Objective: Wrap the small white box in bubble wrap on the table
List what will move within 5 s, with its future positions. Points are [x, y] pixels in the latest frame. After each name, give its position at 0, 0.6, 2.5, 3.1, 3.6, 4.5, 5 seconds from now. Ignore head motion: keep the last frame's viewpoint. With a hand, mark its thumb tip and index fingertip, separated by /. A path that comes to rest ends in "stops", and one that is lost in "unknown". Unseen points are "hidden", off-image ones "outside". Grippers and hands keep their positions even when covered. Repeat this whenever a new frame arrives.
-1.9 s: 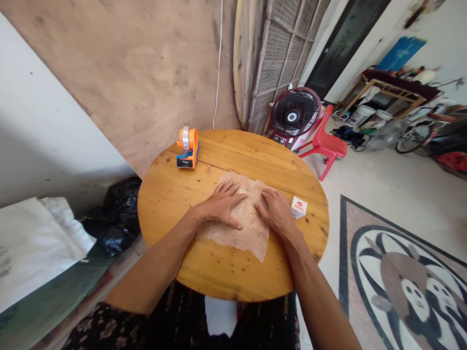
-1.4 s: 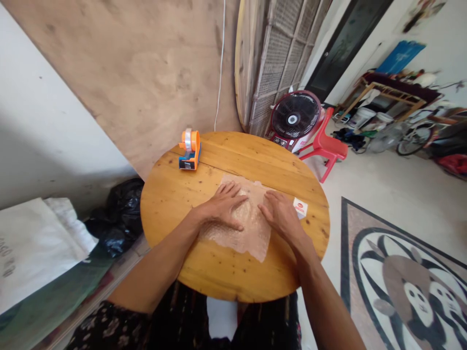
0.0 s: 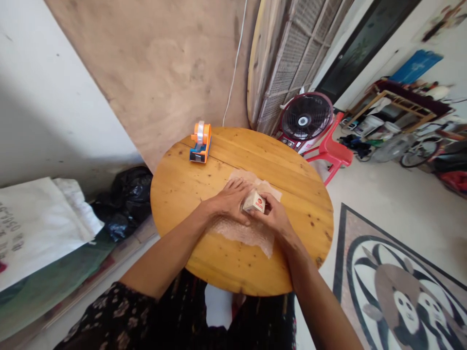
sheet of bubble wrap: [244, 212] [244, 212] [247, 213] [248, 200] stops
left hand: [248, 224]/[254, 187] [248, 223]/[253, 185] [232, 219]/[243, 202] [248, 215]/[247, 215] [254, 200]/[250, 200] [260, 201]/[254, 200] [261, 200]/[252, 199]
right hand: [251, 212]/[254, 197] [248, 212]/[252, 192] [257, 211]/[259, 187] [267, 201]/[267, 180] [271, 196]/[266, 183] [265, 206]/[261, 199] [260, 209]/[253, 206]

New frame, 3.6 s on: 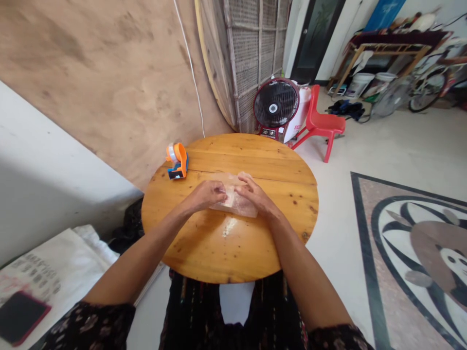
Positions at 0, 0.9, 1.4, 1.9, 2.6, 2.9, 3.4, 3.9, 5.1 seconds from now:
small white box with red logo: [229, 199] [229, 200] [227, 201] [227, 200] [225, 199] [225, 199] [225, 201] [228, 201] [236, 208]
left hand: [226, 196]/[224, 197] [229, 195]/[225, 196] [230, 195]/[225, 196] [216, 198]/[208, 203] [225, 197]/[218, 199] [220, 193]/[217, 195] [227, 190]/[223, 192] [231, 197]/[230, 198] [230, 210]/[235, 207]
right hand: [237, 188]/[237, 178] [240, 198]/[234, 193] [232, 202]/[226, 202] [232, 202]/[228, 202] [234, 202]/[230, 202] [234, 202]/[231, 203] [233, 203]/[230, 203] [233, 203]/[229, 201] [238, 197]/[234, 191]

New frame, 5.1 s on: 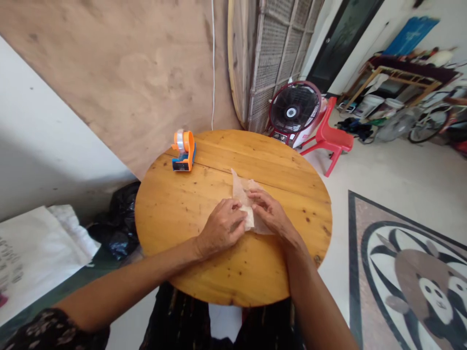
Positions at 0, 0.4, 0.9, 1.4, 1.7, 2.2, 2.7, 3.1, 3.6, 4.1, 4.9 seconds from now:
sheet of bubble wrap: [248, 203] [252, 206] [253, 206] [253, 207] [250, 206] [245, 203] [240, 200] [239, 200] [242, 199] [245, 204] [247, 200]
left hand: [243, 221]/[249, 218] [245, 221]/[252, 221] [244, 224]/[257, 221] [244, 226]/[255, 222] [244, 226]/[256, 222] [244, 223]/[253, 217] [244, 222]/[248, 221] [236, 223]/[240, 219] [242, 216]/[239, 218] [242, 216]/[240, 218] [242, 215]/[241, 213]
right hand: [252, 206]/[248, 198] [263, 209]/[257, 203] [266, 209]/[273, 196] [265, 216]/[273, 224] [263, 214]/[270, 226] [253, 208]/[258, 222] [249, 214]/[247, 226] [245, 226]/[242, 216] [248, 226]/[242, 219] [259, 216]/[253, 208] [260, 173]/[260, 177]

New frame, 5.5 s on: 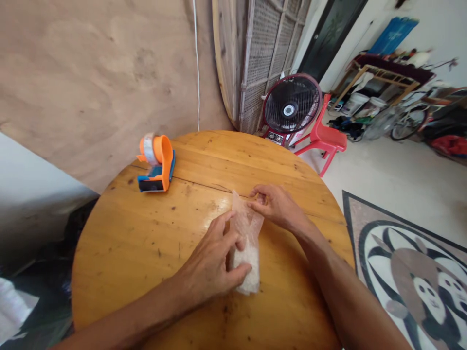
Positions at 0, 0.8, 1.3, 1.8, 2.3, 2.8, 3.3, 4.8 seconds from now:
left hand: [242, 265]/[241, 252] [244, 266]/[243, 254] [244, 265]/[242, 253] [244, 265]/[242, 253] [243, 265]/[242, 252] [245, 265]/[241, 249] [245, 265]/[242, 250] [246, 265]/[255, 245]
right hand: [250, 204]/[251, 200] [253, 193]/[254, 196] [254, 195]/[253, 195] [271, 182]/[269, 183] [265, 200]/[262, 196] [270, 208]/[260, 196] [264, 207]/[264, 210] [251, 206]/[256, 189]

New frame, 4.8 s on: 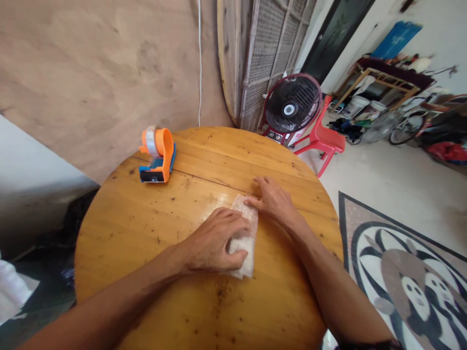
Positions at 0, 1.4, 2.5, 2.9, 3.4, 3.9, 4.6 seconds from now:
sheet of bubble wrap: [244, 238] [244, 239] [241, 234] stops
left hand: [241, 253]/[250, 235] [242, 252]/[249, 245] [242, 251]/[251, 241] [245, 251]/[247, 252] [253, 264]/[252, 250] [242, 258]/[254, 251] [242, 270]/[249, 255]
right hand: [248, 200]/[254, 184] [249, 204]/[252, 205] [241, 199]/[240, 198] [241, 199]/[238, 198] [242, 198]/[238, 198] [241, 198]/[239, 198] [238, 195]/[240, 196]

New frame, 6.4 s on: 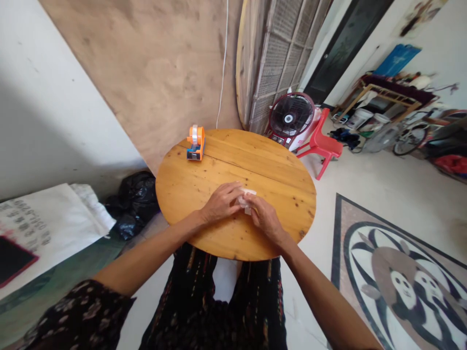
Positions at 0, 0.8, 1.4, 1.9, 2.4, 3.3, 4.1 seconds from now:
small white box with red logo: [245, 202] [245, 203] [246, 195] [246, 190] stops
sheet of bubble wrap: [246, 200] [246, 201] [246, 193] [246, 188] stops
left hand: [242, 204]/[246, 194] [242, 204]/[253, 192] [248, 188]/[245, 194] [245, 187]/[246, 182] [245, 186]/[242, 181] [246, 185]/[243, 183] [245, 187]/[246, 184]
right hand: [253, 209]/[243, 199] [253, 213]/[244, 203] [250, 190]/[250, 177] [249, 188]/[253, 174] [249, 188]/[254, 174] [249, 186]/[254, 172] [250, 178]/[249, 179]

